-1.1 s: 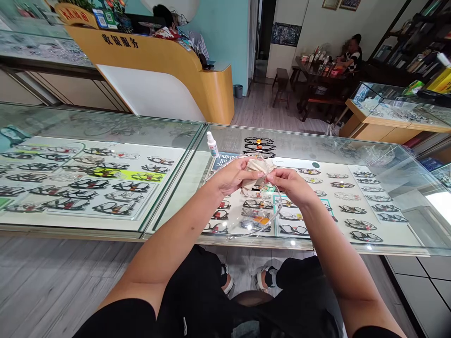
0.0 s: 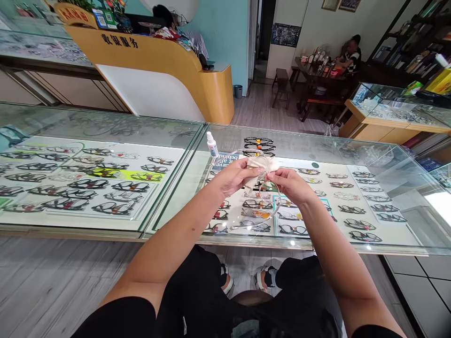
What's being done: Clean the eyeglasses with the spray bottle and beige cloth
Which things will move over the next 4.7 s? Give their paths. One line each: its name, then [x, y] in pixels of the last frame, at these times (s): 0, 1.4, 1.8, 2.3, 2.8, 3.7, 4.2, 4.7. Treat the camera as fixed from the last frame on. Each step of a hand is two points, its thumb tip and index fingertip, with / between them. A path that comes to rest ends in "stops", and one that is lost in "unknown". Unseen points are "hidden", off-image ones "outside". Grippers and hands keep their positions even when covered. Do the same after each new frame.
left hand: [268, 171]/[263, 168] [266, 165]/[264, 157] [265, 162]/[265, 165] [269, 161]/[261, 170] [268, 171]/[262, 164] [270, 166]/[261, 165] unknown

